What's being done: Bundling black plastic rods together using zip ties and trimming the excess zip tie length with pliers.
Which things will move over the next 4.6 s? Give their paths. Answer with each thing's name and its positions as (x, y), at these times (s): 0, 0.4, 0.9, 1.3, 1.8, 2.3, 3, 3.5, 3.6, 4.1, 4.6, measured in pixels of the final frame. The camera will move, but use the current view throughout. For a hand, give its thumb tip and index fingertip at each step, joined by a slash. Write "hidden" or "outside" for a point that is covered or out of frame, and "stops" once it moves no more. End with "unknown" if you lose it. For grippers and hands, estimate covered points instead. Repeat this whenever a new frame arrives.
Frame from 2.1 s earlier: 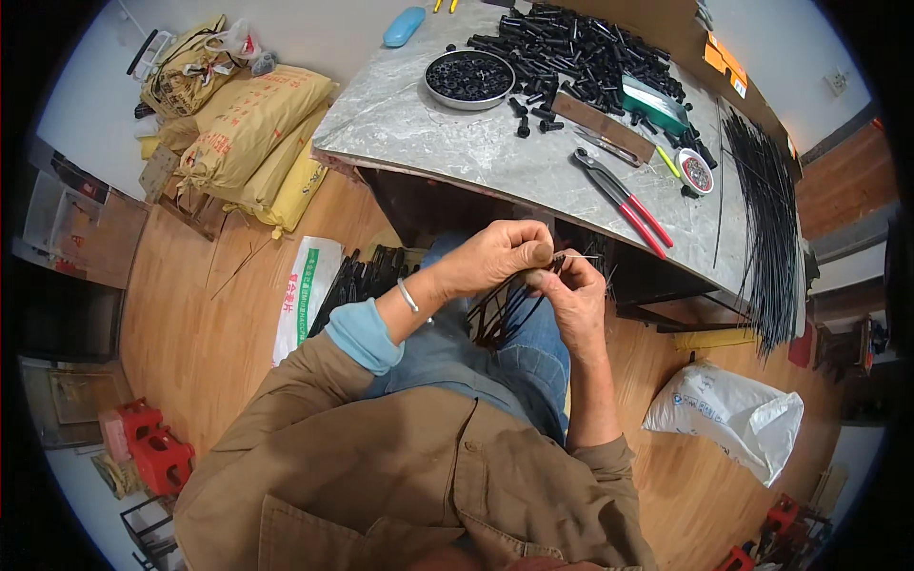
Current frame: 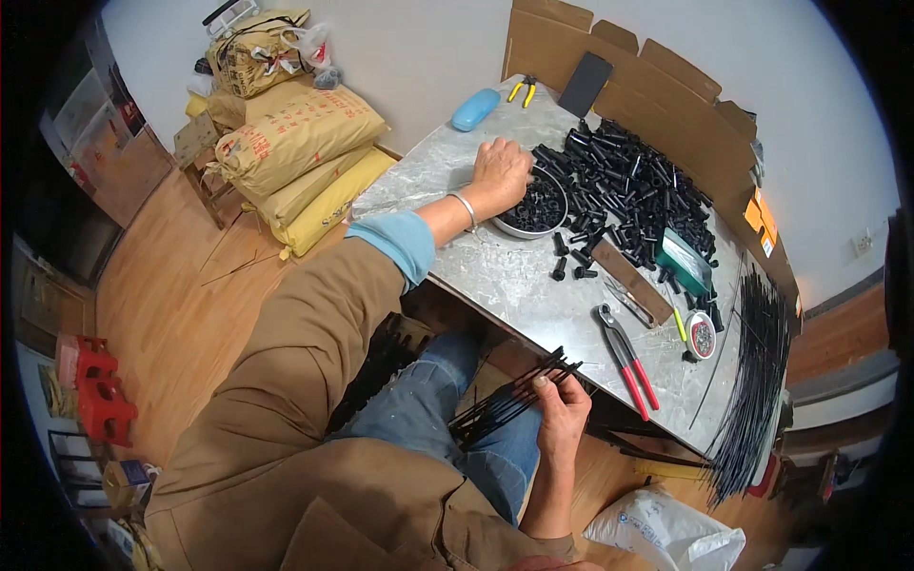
short folded bundle of black rods: (514, 398) (515, 395) (521, 420) (524, 422) (528, 421) (531, 425) (531, 427) (525, 449) (534, 436) (515, 440) (525, 438)
round black plastic cap: hidden (557, 334) (565, 355) (570, 367) (574, 370) (585, 371) (583, 380) (557, 414) (584, 379) (581, 372) (571, 385)
left hand: (531, 180)/(524, 172) (567, 318)/(572, 330) (575, 338)/(573, 348) (583, 351)/(580, 361) (592, 352)/(582, 363) (585, 381)/(588, 368) (580, 389)/(586, 374) (572, 417)/(582, 413) (586, 389)/(596, 380) (586, 388)/(583, 366) (576, 402)/(580, 381)
right hand: (539, 377)/(536, 377) (536, 369)/(531, 375) (539, 393)/(531, 397) (544, 395)/(537, 400) (544, 392)/(540, 396) (549, 390)/(546, 396) (556, 394)/(544, 399) (536, 418)/(535, 427) (551, 404)/(549, 417) (551, 388)/(543, 402) (557, 397)/(550, 404)

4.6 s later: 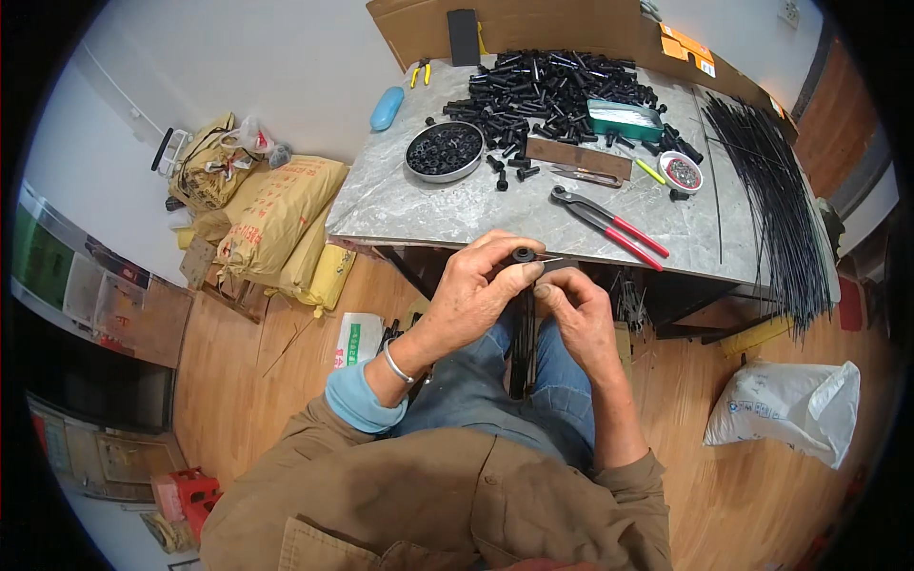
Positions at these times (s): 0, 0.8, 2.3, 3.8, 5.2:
short folded bundle of black rods: (523, 331) (513, 339) (500, 316) (471, 357) (461, 362)
round black plastic cap: (524, 256) (515, 264) (512, 264) (505, 273) hidden
red-handled pliers: (606, 223) (606, 223) (593, 217) (573, 304) (570, 340)
left hand: (534, 267)/(536, 251) (534, 285)/(532, 281) (488, 242)/(529, 277) (488, 246)/(522, 280) (487, 246)/(523, 297)
right hand: (539, 283)/(543, 295) (525, 302)/(531, 317) (597, 226)/(605, 230) (591, 337)/(586, 332) (554, 354)/(555, 368)

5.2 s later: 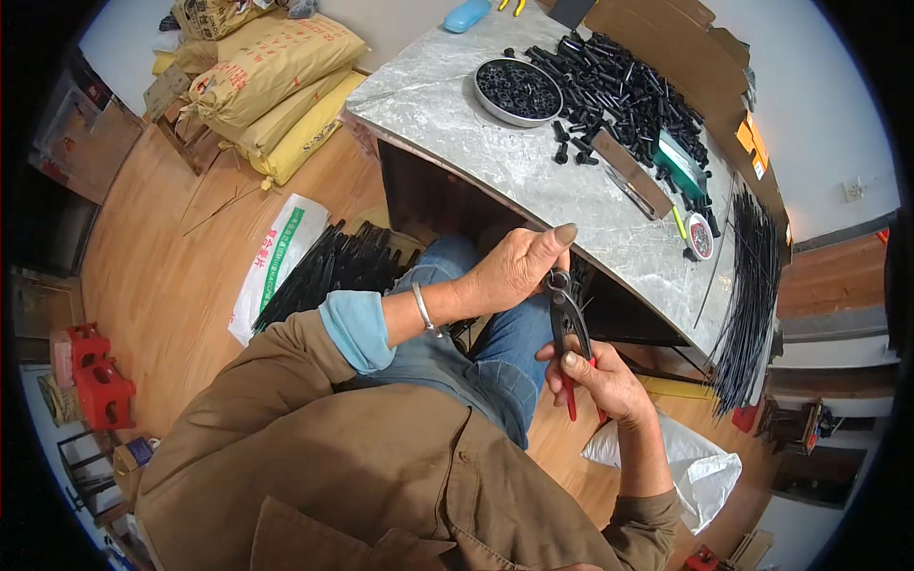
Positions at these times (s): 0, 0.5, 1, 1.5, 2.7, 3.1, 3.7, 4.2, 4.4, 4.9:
short folded bundle of black rods: (471, 327) (471, 331) (494, 310) (505, 293) (494, 319) hidden hidden hidden hidden (459, 321)
red-handled pliers: (570, 340) (568, 339) (620, 292) (703, 228) (652, 265) (596, 265) (592, 266) (596, 267) (596, 269) (562, 338)
left hand: (567, 227)/(554, 284) (573, 235)/(554, 289) (562, 208)/(554, 273) (556, 195)/(554, 258) (577, 243)/(592, 243) (551, 241)/(572, 236) (550, 240)/(573, 235) (552, 241)/(572, 238) (553, 235)/(575, 247) (541, 198)/(548, 264)
right hand: (566, 354)/(544, 360) (560, 347)/(548, 374) (633, 296)/(633, 283) (699, 234)/(703, 236) (652, 242)/(640, 255) (574, 243)/(561, 257) (571, 245)/(560, 258) (569, 247)/(556, 257) (566, 249)/(554, 254) (549, 348)/(537, 310)

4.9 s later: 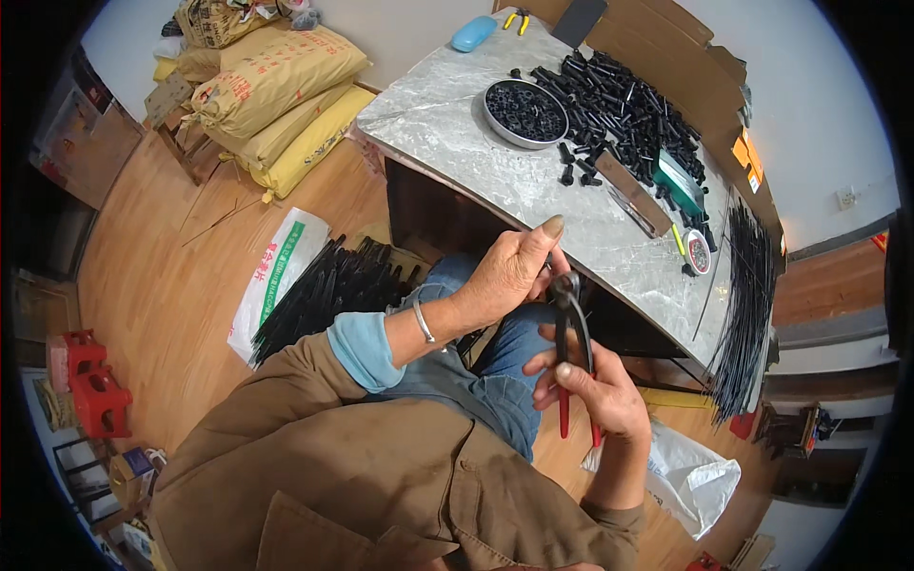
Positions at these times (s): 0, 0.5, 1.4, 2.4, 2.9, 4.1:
red-handled pliers: (574, 354) (580, 368) (594, 315) (651, 280) stops
bundle of long black hinged rods: hidden hidden hidden (750, 308) (771, 305) (787, 192)
left hand: (556, 222)/(560, 283) (578, 257)/(563, 302) (591, 247)/(591, 248) (346, 273)/(327, 257) (391, 270)/(388, 268) (693, 299)/(683, 322)
right hand: (562, 363)/(548, 327) (562, 365)/(559, 371) (583, 323)/(597, 317) (741, 311)/(755, 317) (768, 295)/(776, 301) (790, 242)/(788, 255)

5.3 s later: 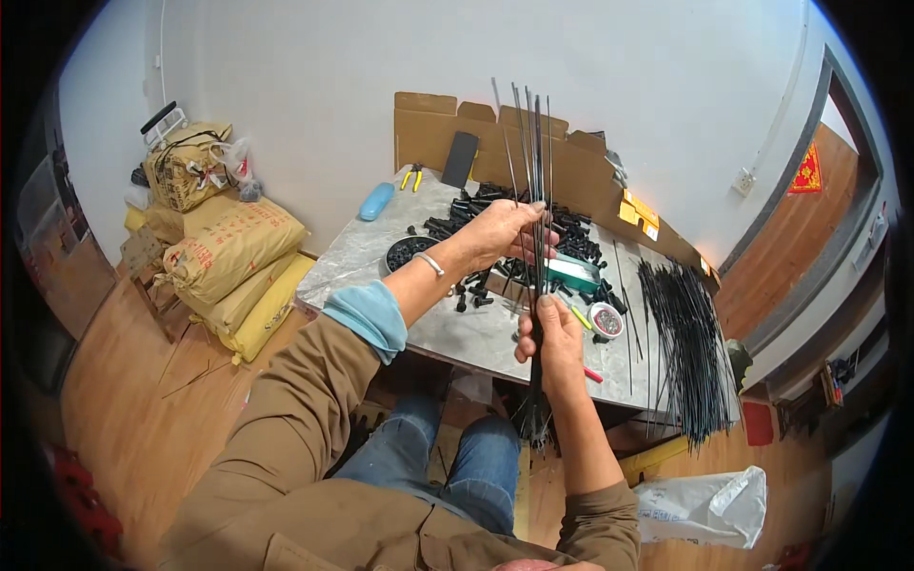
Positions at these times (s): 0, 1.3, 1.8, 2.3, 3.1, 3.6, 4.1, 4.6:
bundle of long black hinged rods: (537, 271) (539, 271) (525, 265) (534, 270) (511, 340) (509, 336) (510, 326) (508, 328)
left hand: (543, 204)/(550, 222) (558, 230)/(562, 237) (543, 229)/(550, 229) (555, 270)/(566, 267) (510, 370)/(519, 374) (544, 294)/(556, 293) (542, 298)/(548, 300) (541, 297)/(550, 299)
right hand: (541, 296)/(528, 305) (553, 312)/(543, 318) (548, 340)/(549, 355) (566, 341)/(584, 304) (549, 260)/(531, 247) (518, 314)/(506, 310) (566, 272)/(569, 269) (589, 242)/(589, 242)

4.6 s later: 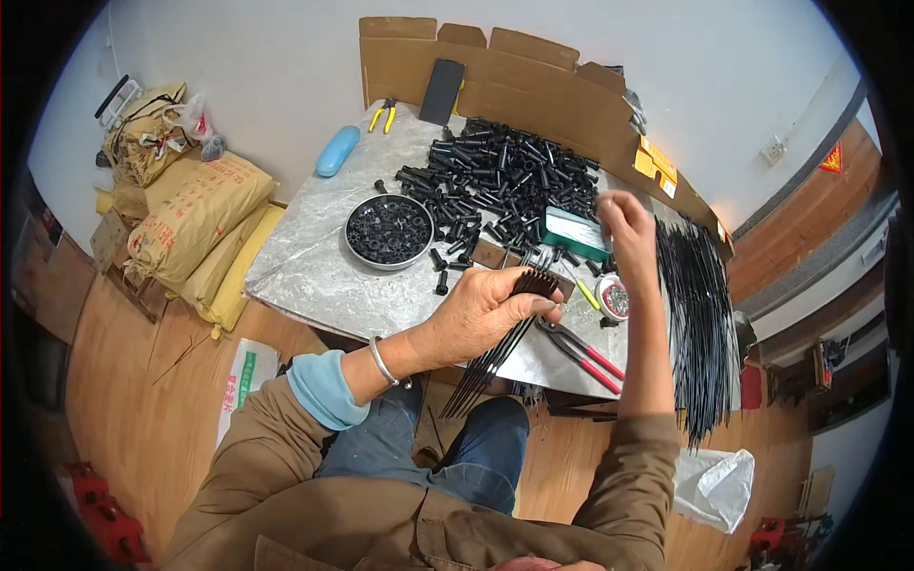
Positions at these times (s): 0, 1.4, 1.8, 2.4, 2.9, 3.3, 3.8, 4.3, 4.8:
bundle of long black hinged rods: (498, 343) (510, 357) (503, 353) (514, 343) (523, 352) (519, 356) (521, 357) (513, 356) (504, 373)
thin silver wire tie: hidden (574, 301) (567, 297) (610, 316) (634, 327) (635, 299) (627, 304) (622, 322) (617, 341)
left hand: (544, 303)/(555, 303) (554, 342)/(564, 308) (543, 343)/(559, 306) (500, 388)/(528, 328) (503, 388)/(526, 321) (509, 389)/(532, 328) (504, 387)/(522, 322) (503, 393)/(519, 322) (497, 400)/(513, 328)
right hand: (604, 208)/(604, 206) (560, 315)/(588, 302) (552, 307)/(584, 297) (550, 288)/(562, 282) (534, 242)/(537, 234) (567, 226)/(565, 232) (525, 254)/(538, 247) (576, 218)/(580, 218) (575, 237)/(573, 236)

